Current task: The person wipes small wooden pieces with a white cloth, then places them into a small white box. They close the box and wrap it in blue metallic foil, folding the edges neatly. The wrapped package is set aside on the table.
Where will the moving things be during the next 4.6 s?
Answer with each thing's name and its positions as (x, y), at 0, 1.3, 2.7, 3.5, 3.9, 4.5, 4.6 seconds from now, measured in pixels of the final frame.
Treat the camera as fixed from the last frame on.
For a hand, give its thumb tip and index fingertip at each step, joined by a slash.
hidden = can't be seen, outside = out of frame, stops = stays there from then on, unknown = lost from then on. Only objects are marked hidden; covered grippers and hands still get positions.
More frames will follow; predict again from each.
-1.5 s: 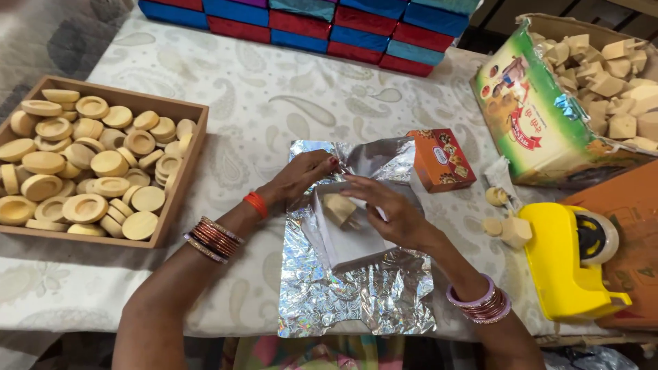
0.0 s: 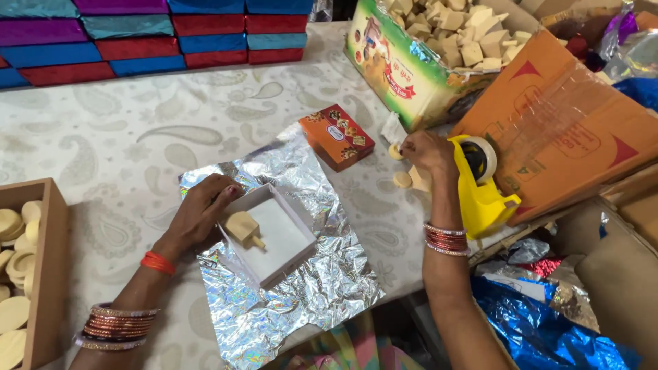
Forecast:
wooden spinning top: (419, 179) (352, 196) (260, 263) (254, 272) (268, 253) stops
right hand: (406, 151)/(408, 147) (355, 213)/(342, 183) (284, 266)/(246, 248) (269, 257)/(256, 240) (266, 234)/(259, 210) (388, 132)/(393, 121) (392, 135)/(394, 124)

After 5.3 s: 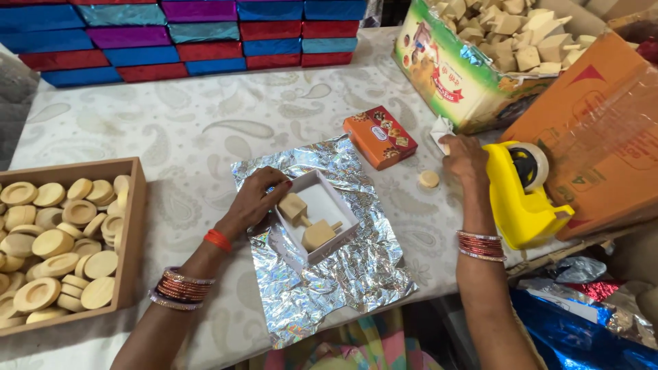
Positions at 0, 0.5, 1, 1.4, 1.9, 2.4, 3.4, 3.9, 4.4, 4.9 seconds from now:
small white box: (314, 217) (313, 220) (315, 227) (310, 219) (315, 219) (316, 219) (315, 215) (315, 219) (308, 234) (298, 250)
orange printed box lid: (379, 137) (379, 137) (379, 137) (379, 137) (379, 137) (379, 137) (377, 135) (341, 143) (304, 195) (301, 215)
small round wooden disc: (389, 168) (340, 176) (312, 206) (312, 201) (312, 201) (312, 201) (312, 201) (312, 201) hidden hidden
small round wooden disc: (428, 179) (428, 179) (428, 179) (428, 179) (379, 176) (332, 215) (328, 215) (328, 215) hidden hidden
left hand: (286, 185)/(286, 183) (285, 187)/(284, 186) (285, 188)/(284, 189) (283, 187)/(285, 184) (286, 186)/(286, 185) (285, 186)/(284, 187) (287, 183)/(284, 186) (273, 173)/(283, 182) (250, 159)/(274, 154) (260, 167)/(284, 181)
right hand: (448, 157)/(441, 140) (340, 193)/(335, 163) (314, 209)/(297, 194) (406, 170)/(401, 154) (384, 190)/(377, 166) (337, 225)/(326, 197) (373, 166)/(379, 121) (355, 166)/(356, 138) (304, 234)/(312, 194) (308, 267)/(312, 222)

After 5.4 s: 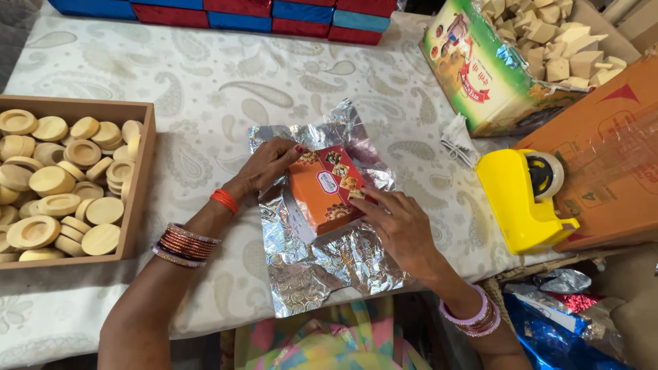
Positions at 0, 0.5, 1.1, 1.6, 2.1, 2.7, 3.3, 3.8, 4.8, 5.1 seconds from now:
blue and silver foil sheet: (327, 218) (327, 218) (324, 221) (329, 223) (314, 194) (305, 69) (419, 75) (385, 103) (347, 194) (343, 198)
orange printed box lid: (328, 188) (327, 193) (332, 193) (336, 191) (397, 191) (367, 184) (372, 170) stops
left hand: (299, 149)/(303, 152) (307, 164)/(306, 162) (271, 135)/(252, 116) (273, 141)/(268, 121) (235, 125)/(238, 96) outside (418, 52)/(461, 29) (315, 93)/(317, 62) (267, 156)/(298, 143) (331, 156)/(344, 136)
right hand: (367, 220)/(356, 197) (342, 237)/(332, 214) (322, 248)/(322, 217) (331, 239)/(318, 198) (403, 237)/(383, 190) (365, 235)/(340, 194) (364, 143)/(357, 141) (398, 117)/(396, 88) (392, 234)/(378, 203) (408, 243)/(378, 203)

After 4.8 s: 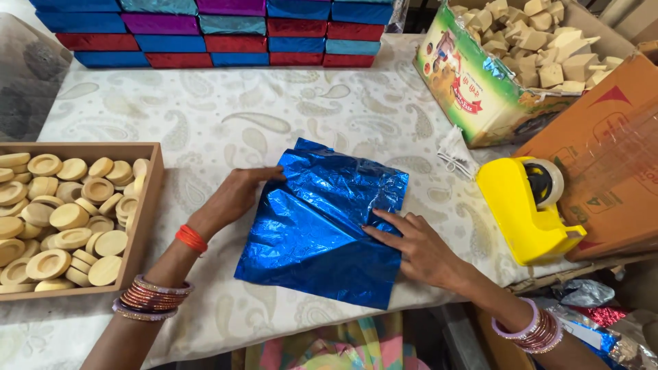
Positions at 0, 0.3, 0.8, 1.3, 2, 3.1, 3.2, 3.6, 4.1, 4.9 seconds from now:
blue and silver foil sheet: (327, 223) (326, 226) (327, 233) (323, 239) (313, 225) (331, 210) (331, 216) (330, 221) (338, 217) (335, 203)
left hand: (254, 188)/(282, 173) (312, 184)/(323, 164) (347, 246)/(353, 199) (336, 233)/(331, 203) (291, 232)/(310, 242) (313, 247)/(307, 209) (311, 238)/(304, 200) (271, 198)/(271, 186) (275, 168)/(271, 148) (254, 257)/(278, 251)
right hand: (383, 259)/(365, 228) (400, 268)/(364, 228) (408, 250)/(386, 230) (341, 226)/(339, 177) (334, 205)/(331, 180) (358, 224)/(357, 188) (362, 223)/(358, 193) (372, 172)/(372, 149) (365, 168)/(365, 120) (312, 123)/(298, 108)

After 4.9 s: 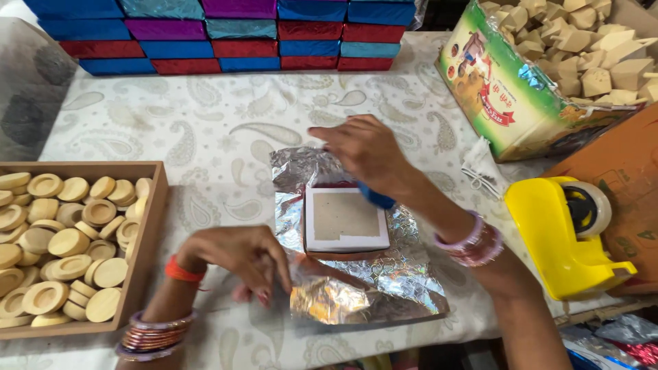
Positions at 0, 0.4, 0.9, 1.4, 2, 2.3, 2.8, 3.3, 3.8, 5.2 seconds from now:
blue and silver foil sheet: (352, 242) (341, 249) (341, 249) (349, 243) (350, 248) (346, 252) (348, 264) (342, 266) (339, 267) (354, 268)
small white box: (345, 218) (339, 225) (341, 244) stops
left hand: (262, 294)/(288, 286) (312, 256)/(323, 240) (295, 211)/(296, 187) (295, 168)/(260, 133) (287, 177)/(288, 171) (293, 199)/(296, 189) (282, 210)/(293, 206) (289, 221)/(292, 215) (302, 222)/(317, 197) (319, 198)/(322, 195)
right hand: (328, 146)/(313, 130) (404, 305)/(384, 275) (404, 301)/(387, 252) (372, 177)/(398, 120) (399, 168)/(393, 159) (407, 189)/(415, 143) (353, 215)/(344, 172) (364, 222)/(363, 215) (364, 213)/(363, 208) (378, 333)/(366, 317)

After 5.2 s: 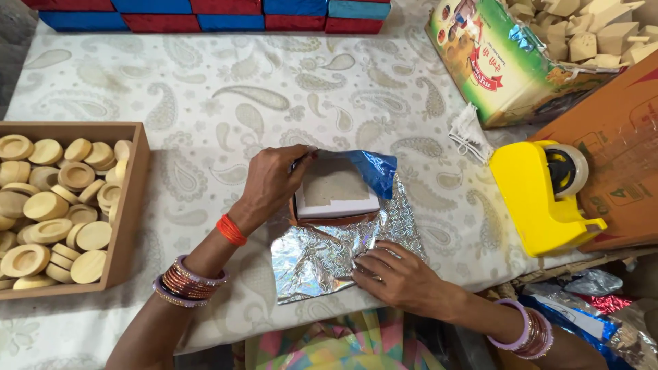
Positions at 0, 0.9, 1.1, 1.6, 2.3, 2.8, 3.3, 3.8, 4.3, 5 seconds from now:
blue and silver foil sheet: (344, 224) (341, 193) (344, 189) (342, 178) (334, 174) (333, 175) (333, 172) (334, 175) (336, 185) (335, 187)
left hand: (309, 158)/(311, 154) (313, 154)/(313, 150) (315, 150)/(315, 150) (310, 155)/(310, 157) (314, 172)/(315, 159) (315, 171)/(316, 160) (315, 171)/(316, 159) (312, 174)/(316, 160) (320, 194)/(323, 180) (324, 202)/(321, 187)
right hand: (368, 287)/(356, 272) (348, 194)/(338, 185) (342, 216)/(327, 197) (321, 206)/(306, 184) (357, 160)/(354, 152) (370, 190)/(375, 158) (393, 171)/(395, 136) (338, 237)/(330, 195) (347, 208)/(333, 191) (348, 207)/(337, 186)

